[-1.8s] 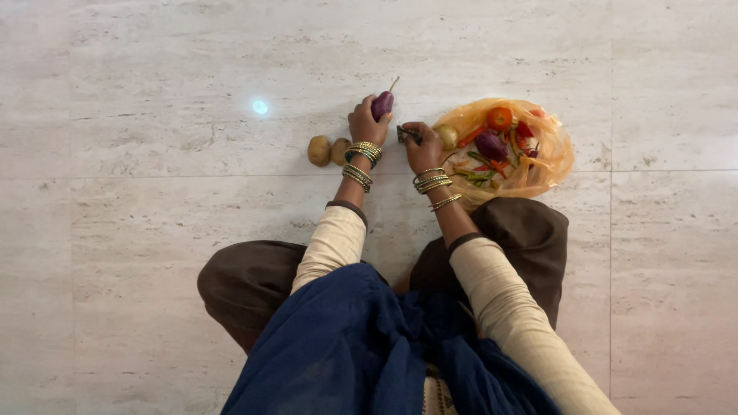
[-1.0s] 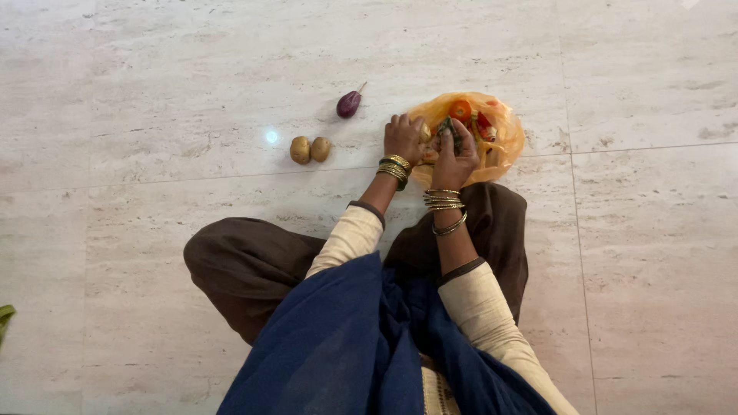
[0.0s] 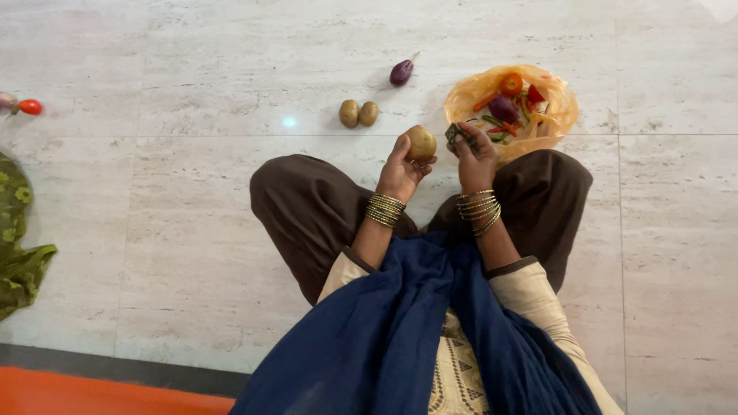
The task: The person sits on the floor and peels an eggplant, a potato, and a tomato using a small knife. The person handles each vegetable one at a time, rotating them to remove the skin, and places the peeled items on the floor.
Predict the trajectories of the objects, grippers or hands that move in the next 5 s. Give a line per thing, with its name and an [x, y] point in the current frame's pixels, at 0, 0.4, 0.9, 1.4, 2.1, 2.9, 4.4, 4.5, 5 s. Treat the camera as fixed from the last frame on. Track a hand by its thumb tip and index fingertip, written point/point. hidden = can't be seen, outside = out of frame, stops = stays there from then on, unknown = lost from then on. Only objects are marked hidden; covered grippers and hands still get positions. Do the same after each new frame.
small dark green scraping tool: [457, 137] [445, 139] [429, 151] [430, 148] [427, 156] [428, 158] [421, 155] stops
left hand: [405, 135]/[421, 130] [422, 147]/[422, 137] [426, 157]/[419, 134] [424, 158]/[421, 136] [411, 149]/[422, 143] [411, 151]/[417, 147] [406, 151]/[406, 143] stops
right hand: [456, 135]/[458, 124] [443, 137]/[442, 126] [434, 152]/[431, 142] [437, 148]/[433, 140] [436, 159]/[430, 149] [435, 159]/[429, 148] [428, 166]/[418, 156] stops

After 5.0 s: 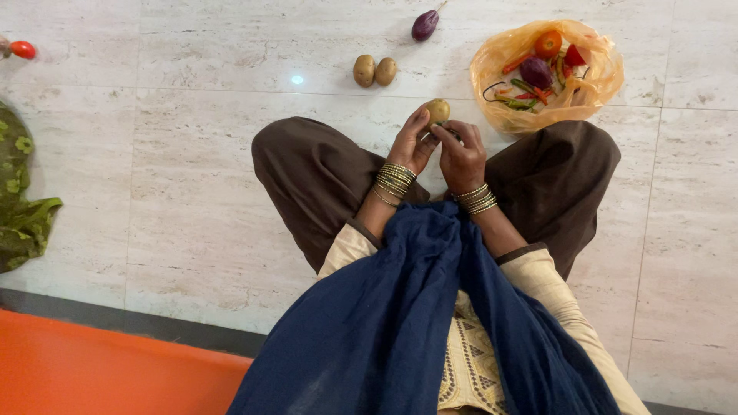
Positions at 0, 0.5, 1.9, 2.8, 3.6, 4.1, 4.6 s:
yellow-brown potato: [436, 114] [449, 122] [445, 120] [439, 120] [441, 126] stops
small dark green scraping tool: [443, 127] [463, 119] [455, 122] hidden [458, 127] stops
left hand: [425, 113]/[433, 105] [438, 122]/[449, 117] [433, 116]/[447, 116] [426, 111]/[441, 114] [443, 123]/[446, 112] [434, 117]/[442, 116] [437, 118]/[442, 116]
right hand: [449, 137]/[438, 124] [471, 121]/[467, 109] [463, 128]/[457, 115] [453, 137]/[443, 124] [466, 128]/[461, 117] stops

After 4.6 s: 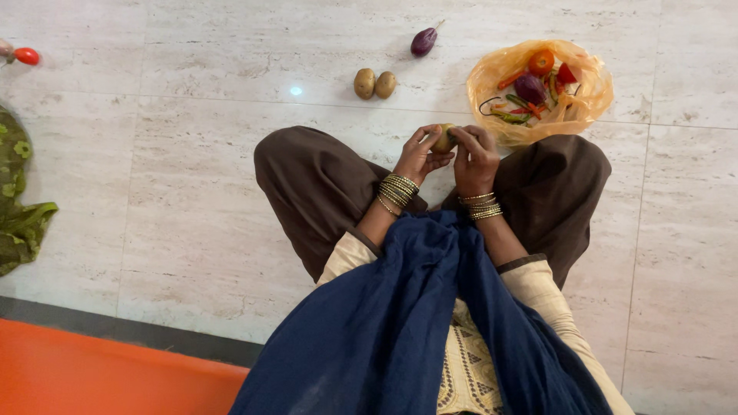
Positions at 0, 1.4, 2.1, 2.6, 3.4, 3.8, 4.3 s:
left hand: [436, 129]/[441, 128] [438, 131]/[442, 132] [433, 127]/[443, 134] [432, 126]/[442, 135] [420, 121]/[444, 135] stops

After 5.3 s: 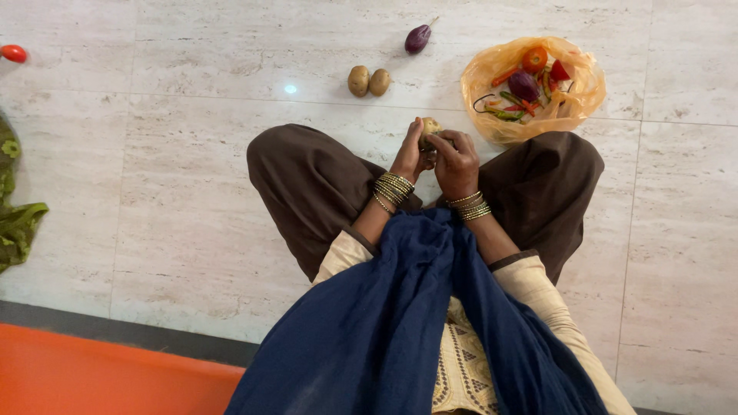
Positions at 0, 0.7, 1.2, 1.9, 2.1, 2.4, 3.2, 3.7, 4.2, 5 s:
small dark green scraping tool: [427, 144] [422, 146] [435, 142] [441, 140] [430, 145] [446, 135] [434, 142] [448, 135] [439, 139] [449, 135]
right hand: [441, 149]/[431, 135] [436, 154]/[424, 139] [446, 146]/[438, 133] [451, 141]/[443, 128] [441, 148]/[433, 136] [454, 140]/[447, 127] [446, 146]/[436, 133] [457, 138]/[451, 127] [448, 141]/[442, 130] [458, 138]/[452, 126]

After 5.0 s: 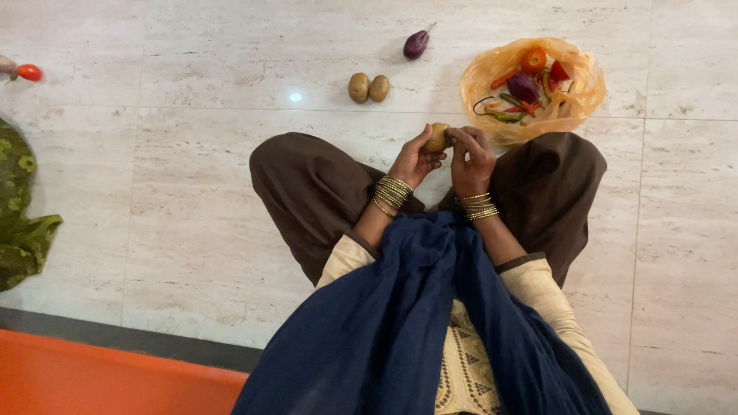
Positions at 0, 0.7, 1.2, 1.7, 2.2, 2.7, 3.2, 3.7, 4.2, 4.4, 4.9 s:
left hand: [427, 126]/[443, 135] [429, 130]/[441, 128] [434, 137]/[439, 133] [434, 136]/[445, 136] [426, 130]/[437, 130] [416, 126]/[430, 126] [426, 131]/[436, 127] [422, 127]/[434, 130] [417, 124]/[431, 125] [423, 128]/[437, 131] [428, 129]/[439, 132]
right hand: [458, 140]/[451, 129] [456, 142]/[450, 132] [451, 147]/[443, 136] [460, 139]/[454, 129] [447, 149]/[438, 136] [444, 148]/[435, 138] [452, 142]/[446, 131] [453, 141]/[447, 131] [449, 143]/[442, 132] [458, 139]/[454, 128] [451, 142]/[444, 131]

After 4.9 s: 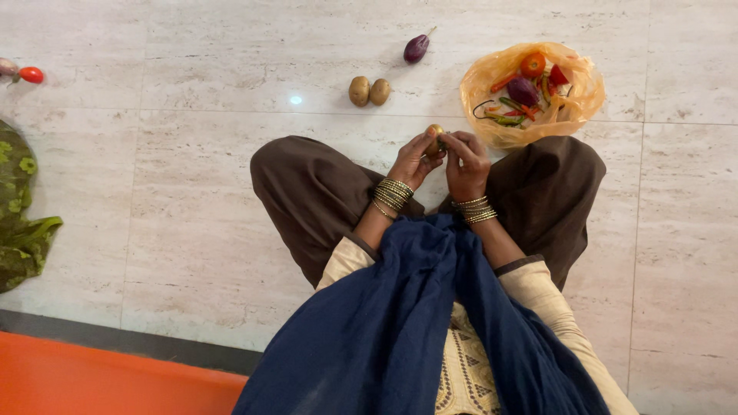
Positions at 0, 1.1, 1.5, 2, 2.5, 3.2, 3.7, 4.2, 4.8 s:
left hand: [428, 131]/[440, 133] [418, 126]/[432, 128] [434, 134]/[442, 130] [424, 131]/[433, 125] [414, 125]/[426, 123] [422, 129]/[431, 127] [419, 130]/[427, 129] [425, 132]/[427, 131] [427, 133]/[429, 128]
right hand: [452, 144]/[445, 133] [445, 151]/[437, 138] [461, 141]/[455, 127] [451, 146]/[445, 133] [441, 153]/[429, 140] [450, 146]/[443, 136] [451, 146]/[445, 134] stops

